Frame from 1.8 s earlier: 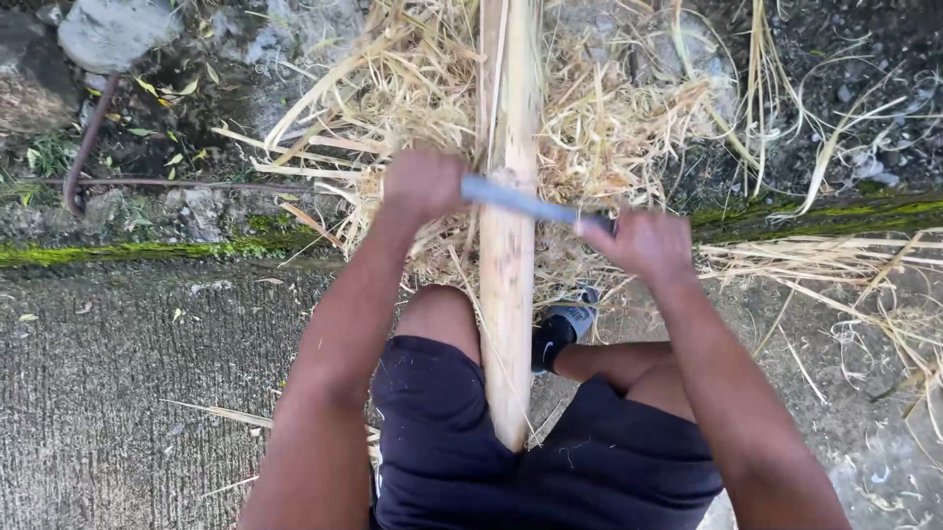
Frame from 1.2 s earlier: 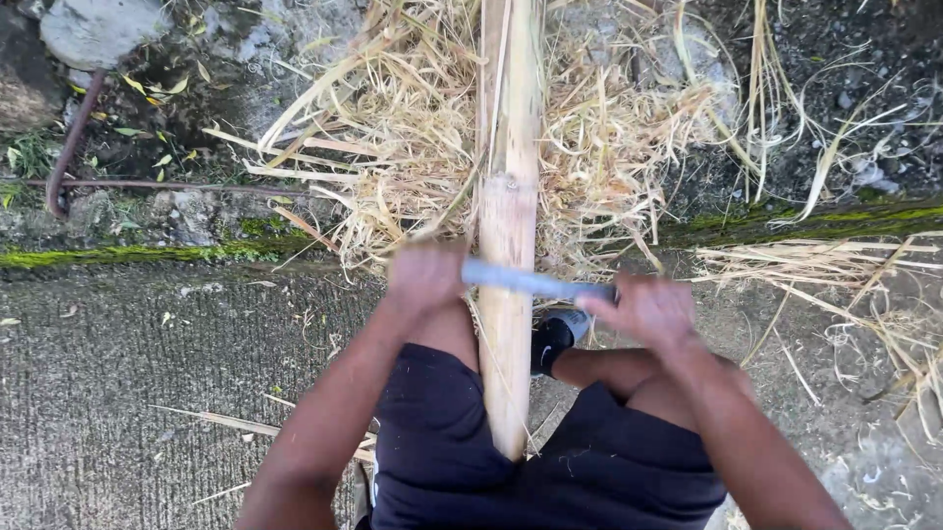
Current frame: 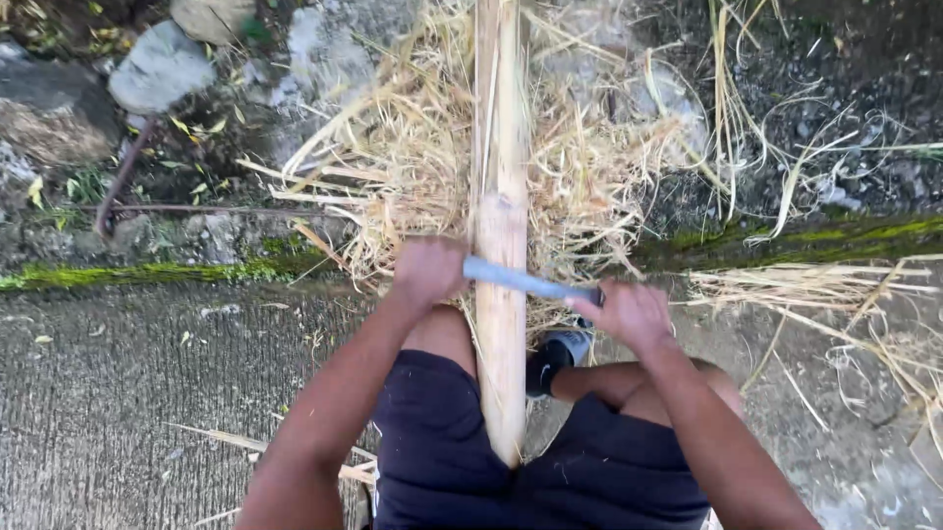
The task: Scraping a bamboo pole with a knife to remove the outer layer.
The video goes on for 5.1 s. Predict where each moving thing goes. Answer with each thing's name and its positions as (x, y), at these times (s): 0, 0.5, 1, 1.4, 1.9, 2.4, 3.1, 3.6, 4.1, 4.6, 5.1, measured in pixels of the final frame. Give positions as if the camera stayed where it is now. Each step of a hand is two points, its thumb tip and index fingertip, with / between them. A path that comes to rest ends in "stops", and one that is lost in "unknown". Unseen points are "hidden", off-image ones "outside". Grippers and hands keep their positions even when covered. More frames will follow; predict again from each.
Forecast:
long knife with dark handle: (533, 284) (525, 194) (526, 234) (523, 195) (530, 268) (526, 295) (534, 254) (558, 69) (563, 71) (524, 290) (531, 213)
left hand: (468, 268)/(457, 258) (446, 184)/(443, 169) (459, 220)/(444, 213) (438, 175)/(440, 173) (465, 226)/(456, 221) (463, 259)/(456, 249) (454, 215)/(452, 209) (474, 49)/(470, 51) unknown
right hand: (568, 302)/(607, 299) (559, 224)/(608, 221) (561, 265)/(611, 266) (558, 226)/(598, 212) (558, 299)/(592, 313) (557, 312)/(590, 322) (565, 273)/(607, 291) (602, 103)/(652, 121) (601, 106)/(649, 115) (554, 314)/(584, 324) (560, 253)/(592, 262)

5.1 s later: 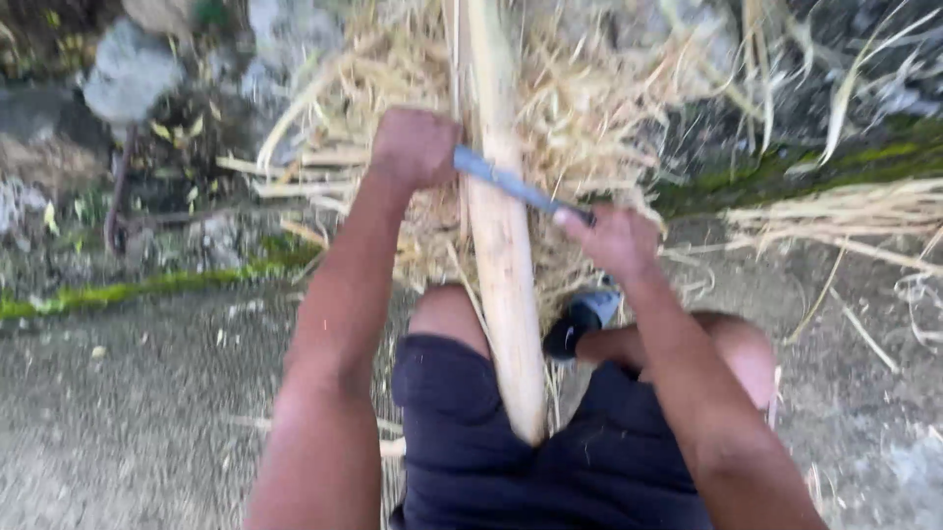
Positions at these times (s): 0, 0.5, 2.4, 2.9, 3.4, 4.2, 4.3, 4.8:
long knife with dark handle: (520, 188) (519, 179) (522, 15) outside outside (536, 323) (534, 333) (527, 327)
right hand: (557, 225)/(593, 229) (554, 216)/(584, 234) (562, 36)/(609, 20) unknown

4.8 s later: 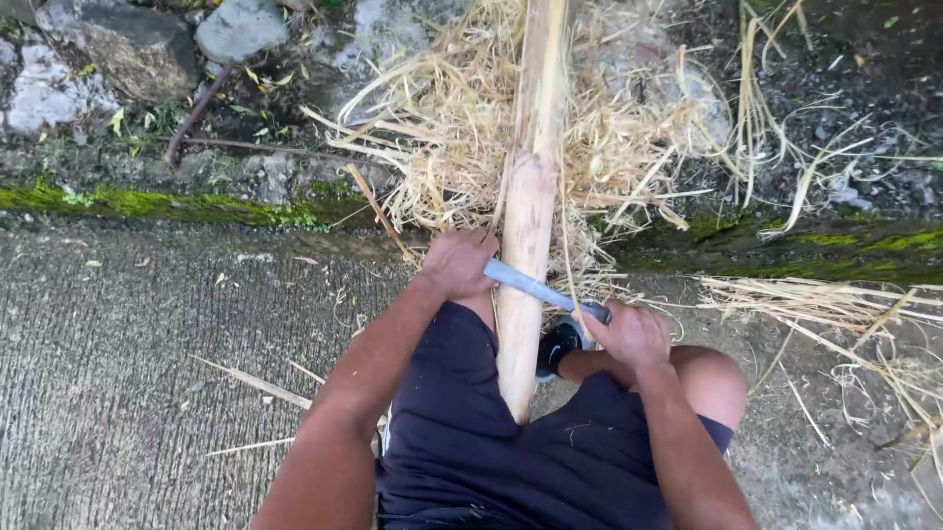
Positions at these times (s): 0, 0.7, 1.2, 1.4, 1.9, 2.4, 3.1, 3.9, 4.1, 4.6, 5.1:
long knife with dark handle: (545, 293) (552, 197) (545, 287) (543, 297) (548, 187) (536, 283) (560, 194) (544, 243) (557, 185) (538, 289) (555, 201)
left hand: (492, 276)/(483, 253) (483, 175)/(483, 169) (484, 259)/(483, 251) (487, 268)/(481, 264) (486, 163)/(481, 160) (481, 252)/(476, 245) (503, 161)/(497, 160) (487, 224)/(479, 214) (497, 152)/(495, 149) (494, 249)/(485, 245) (497, 155)/(492, 152)
right hand: (580, 314)/(609, 320) (581, 219)/(631, 245) (572, 310)/(599, 318) (572, 320)/(601, 330) (575, 211)/(608, 230) (560, 308)/(589, 321) (585, 217)/(610, 247) (573, 265)/(608, 283) (581, 211)/(615, 231) (561, 321)/(581, 330) (574, 228)/(598, 236)

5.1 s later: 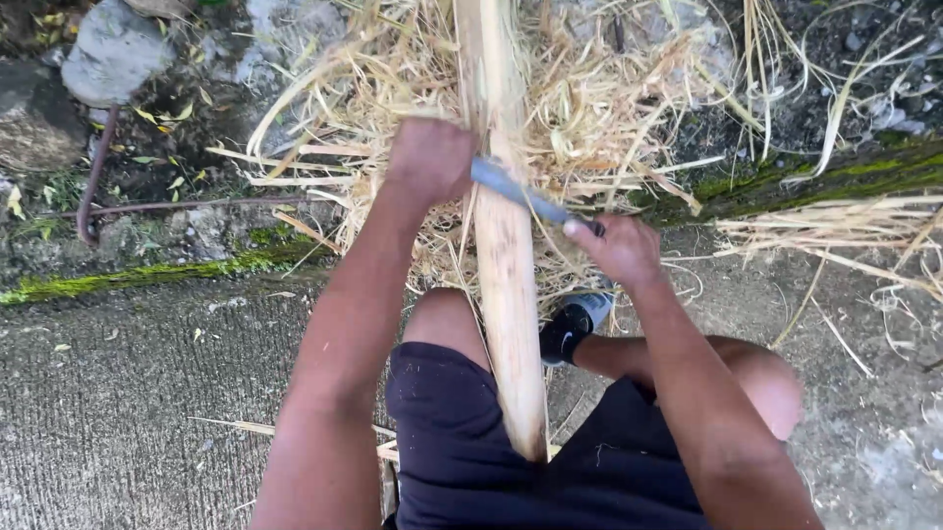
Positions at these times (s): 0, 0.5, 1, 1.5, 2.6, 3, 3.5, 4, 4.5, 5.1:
long knife with dark handle: (535, 202) (544, 314) (524, 179) (530, 302) (530, 221) (517, 190) (541, 333) (522, 198) (529, 289) (523, 184)
left hand: (454, 165)/(448, 162) (471, 292)/(467, 287) (443, 170)/(443, 161) (456, 292)/(446, 284) (454, 212)/(445, 202) (441, 193)/(436, 183) (466, 315)/(459, 313) (444, 191)/(439, 190) (453, 287)/(446, 277) (446, 179)/(441, 171)
right hand: (563, 228)/(593, 225) (576, 337)/(606, 334) (558, 206)/(597, 205) (592, 306)/(603, 301) (603, 227)/(607, 226) (592, 205)/(598, 196) (604, 341)/(605, 333) (593, 211)/(601, 214) (600, 298)/(604, 284) (599, 213)/(605, 209)

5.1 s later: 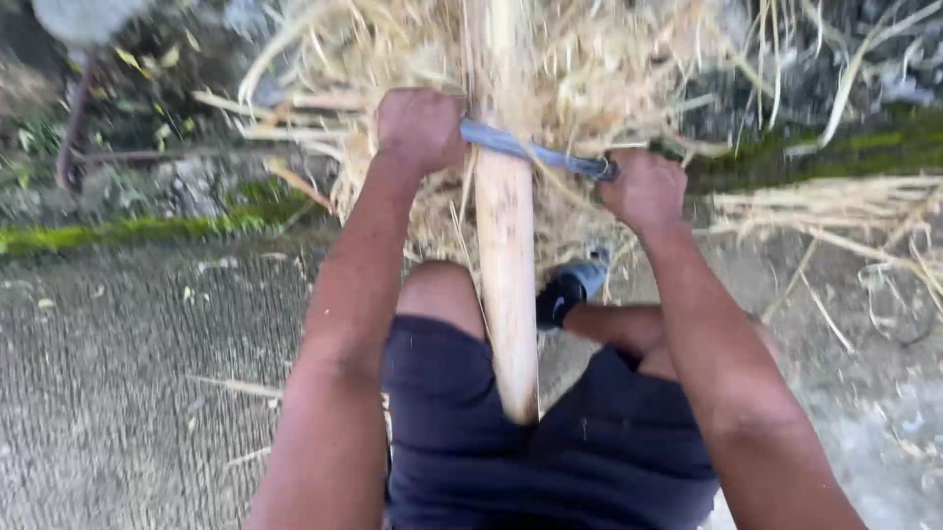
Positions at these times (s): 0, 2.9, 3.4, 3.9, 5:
long knife with dark handle: (536, 153) hidden (531, 134) (523, 268) (527, 293)

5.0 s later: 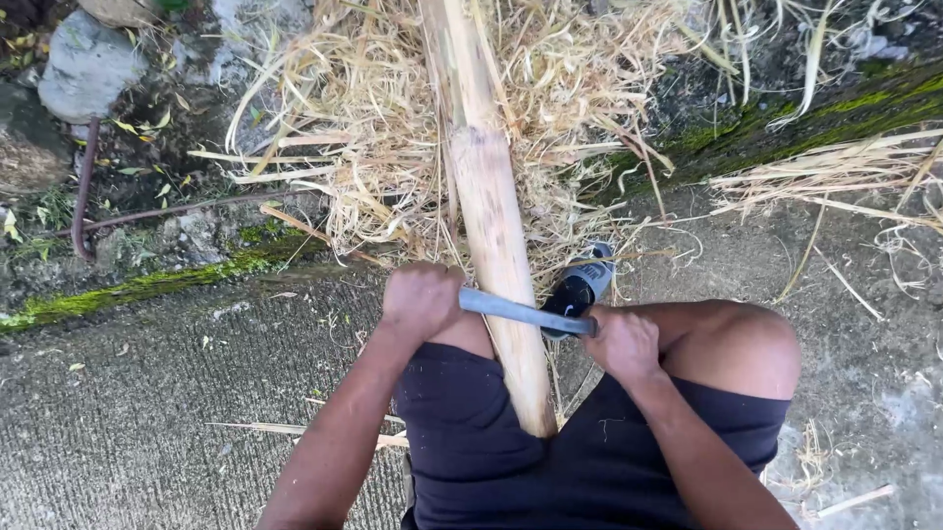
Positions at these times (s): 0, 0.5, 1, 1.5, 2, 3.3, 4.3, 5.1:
long knife with dark handle: (526, 314) (517, 173) (508, 193) (510, 206) (505, 207) (497, 224) (556, 288) (562, 280)
left hand: (451, 288)/(445, 288) (450, 132)/(438, 137) (430, 160)/(423, 160) (440, 159)/(430, 162) (434, 159)/(421, 163) (416, 221)/(414, 217) (467, 287)/(463, 287) (469, 284)/(464, 286)
right hand: (583, 325)/(589, 320) (561, 223)/(567, 224) (570, 226)/(576, 233) (563, 243)/(569, 237) (556, 246)/(564, 239) (561, 234)/(569, 233) (628, 361)/(650, 343) (634, 384)/(640, 385)

